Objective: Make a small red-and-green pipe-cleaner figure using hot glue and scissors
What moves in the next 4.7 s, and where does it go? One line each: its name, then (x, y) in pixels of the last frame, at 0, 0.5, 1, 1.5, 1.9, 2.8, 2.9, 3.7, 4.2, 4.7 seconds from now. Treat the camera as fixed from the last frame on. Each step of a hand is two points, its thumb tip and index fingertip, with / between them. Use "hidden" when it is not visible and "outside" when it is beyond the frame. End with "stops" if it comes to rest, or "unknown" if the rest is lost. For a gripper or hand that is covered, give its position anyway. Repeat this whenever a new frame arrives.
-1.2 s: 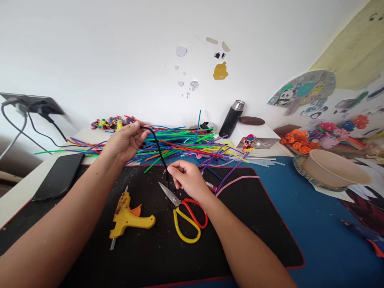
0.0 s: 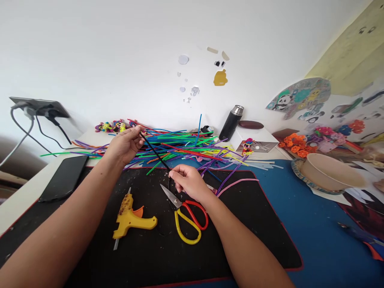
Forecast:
black pipe cleaner: (155, 151) (156, 153) (165, 169) (170, 172) (170, 167) (172, 163) (172, 163) (174, 164) stops
left hand: (140, 128)/(142, 129) (145, 134)/(144, 136) (170, 163)/(175, 159) (167, 171)/(172, 176) (165, 164)/(166, 170) (168, 160)/(161, 169) (169, 161)/(162, 169) (173, 165)/(174, 165) (173, 161)/(168, 166) (174, 164)/(170, 169)
right hand: (167, 173)/(172, 178) (166, 179)/(171, 182) (167, 179)/(170, 183) (169, 176)/(171, 180) (174, 166)/(175, 172) (178, 161)/(179, 167) (176, 162)/(178, 167) (177, 162)/(179, 167) (179, 159)/(180, 164) (179, 160)/(181, 163)

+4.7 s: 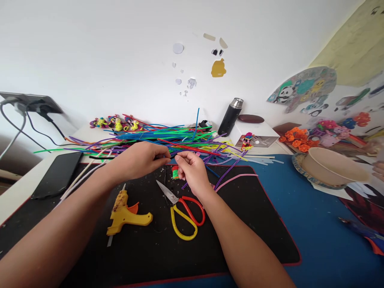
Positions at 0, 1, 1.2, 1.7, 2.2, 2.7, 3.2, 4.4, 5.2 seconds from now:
black pipe cleaner: (172, 159) (152, 143) (150, 133) (144, 130) (139, 127) (145, 130) (155, 137) (157, 148) (164, 154)
yellow hot glue gun: (124, 216) (124, 216) (123, 215) (112, 220) (212, 174) (242, 185) (227, 190) (221, 187) (221, 187)
pale pink pipe cleaner: (231, 178) (231, 178) (231, 178) (231, 178) (231, 178) (231, 178) (231, 178) (229, 177) (219, 151)
left hand: (169, 159)/(165, 164) (152, 142)/(151, 147) (144, 137)/(146, 141) (134, 132)/(141, 135) (128, 131)/(138, 134) (137, 134)/(144, 137) (146, 141)/(150, 143) (160, 150)/(161, 153) (168, 153)/(166, 157)
right hand: (174, 155)/(176, 158) (134, 192)/(140, 192) (126, 232)/(142, 211) (120, 240)/(132, 221) (194, 188)/(199, 188) (226, 192)/(230, 199) (218, 200)/(227, 213) (240, 175)/(239, 176) (227, 152)/(227, 153)

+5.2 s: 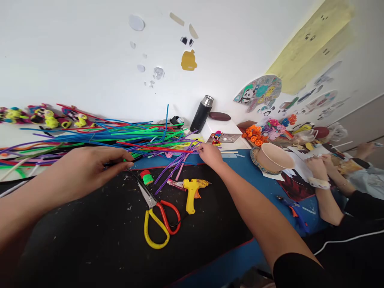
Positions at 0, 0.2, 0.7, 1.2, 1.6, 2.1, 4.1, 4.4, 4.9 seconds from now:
black pipe cleaner: (125, 162) (131, 163) (132, 165) (88, 175) (116, 188) (127, 198) hidden (107, 171) (129, 167)
red-and-yellow scissors: (153, 206) (153, 206) (153, 206) (153, 206) (153, 206) (154, 205) hidden (96, 225) (96, 225)
pale pink pipe cleaner: (190, 153) (189, 151) (213, 158) stops
small pink tube: (176, 185) (176, 185) (176, 185) (176, 185) (176, 185) (176, 185) (176, 185) (170, 183) (177, 169)
purple pipe cleaner: (171, 174) (171, 174) (171, 173) (168, 155) hidden hidden hidden hidden hidden
left hand: (129, 162)/(128, 164) (133, 164)/(130, 167) (132, 167)/(132, 169) (149, 191)/(148, 198) (158, 215)/(157, 226) (162, 221)/(169, 218) unknown
right hand: (199, 150)/(198, 150) (201, 150)/(201, 150) (183, 166)/(180, 169) (176, 157)/(175, 155) (169, 167)/(168, 171) (157, 191)/(152, 196) (170, 199)/(171, 195) (172, 187)/(177, 184) (177, 171)/(180, 169)

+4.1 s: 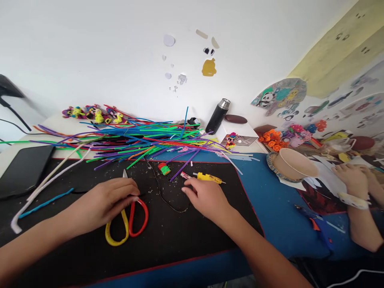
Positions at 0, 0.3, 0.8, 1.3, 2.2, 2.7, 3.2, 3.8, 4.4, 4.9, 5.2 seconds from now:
black pipe cleaner: hidden (141, 154) (154, 156) (131, 167) (130, 168) (131, 151) (146, 161) stops
small pink tube: (187, 177) (185, 176) (192, 164) (204, 159) stops
purple pipe cleaner: (183, 167) (183, 167) (183, 167) (176, 167) (173, 157) hidden hidden hidden hidden hidden hidden
right hand: (184, 189)/(185, 186) (186, 180)/(190, 178) (191, 166)/(194, 165) (182, 167)/(181, 167) (180, 161)/(179, 162) (168, 154)/(167, 159) (172, 156)/(170, 160) (166, 161)/(167, 165) (170, 157)/(170, 161) (169, 158)/(170, 161) (166, 157)/(167, 160)

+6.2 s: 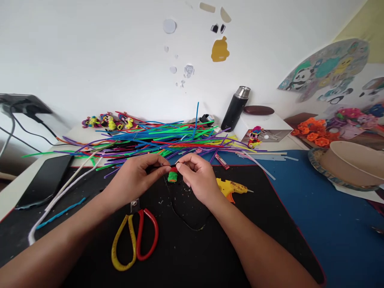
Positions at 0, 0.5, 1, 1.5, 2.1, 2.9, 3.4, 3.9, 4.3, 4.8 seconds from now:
left hand: (171, 168)/(168, 171) (163, 167)/(162, 172) (164, 166)/(161, 171) (166, 168)/(161, 173) (168, 172)/(163, 176) (165, 171)/(161, 175) (162, 170)/(161, 173) (165, 169)/(161, 174) (166, 172)/(161, 176) (163, 172)/(161, 175)
right hand: (175, 165)/(179, 167) (172, 174)/(174, 177) (171, 168)/(174, 171) (170, 167)/(175, 170) (172, 168)/(174, 171) (173, 176)/(176, 176) (170, 178)/(172, 178) (169, 172)/(172, 174) (171, 175)/(174, 177) (172, 180)/(176, 181)

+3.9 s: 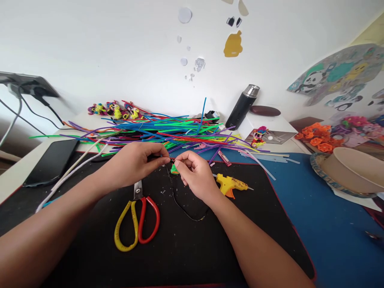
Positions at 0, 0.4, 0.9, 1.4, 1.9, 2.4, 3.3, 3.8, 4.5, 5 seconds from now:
black pipe cleaner: (153, 157) (153, 159) (156, 160) (171, 168) (162, 118) (131, 119) (129, 135) (136, 121) (122, 126) (129, 129)
left hand: (170, 160)/(165, 164) (171, 162)/(166, 166) (168, 162)/(165, 166) (171, 160)/(170, 166) (176, 159)/(172, 157) (175, 151)/(170, 154) (177, 153)/(175, 154) (179, 157)/(170, 163) (173, 148)/(170, 155) (177, 153)/(173, 158)
right hand: (174, 162)/(177, 165) (175, 166)/(179, 168) (176, 171)/(180, 172) (174, 171)/(177, 171) (176, 167)/(179, 167) (174, 162)/(177, 165) (181, 154)/(185, 160) (176, 168)/(179, 170) (176, 156)/(179, 161) (178, 157)/(182, 162)

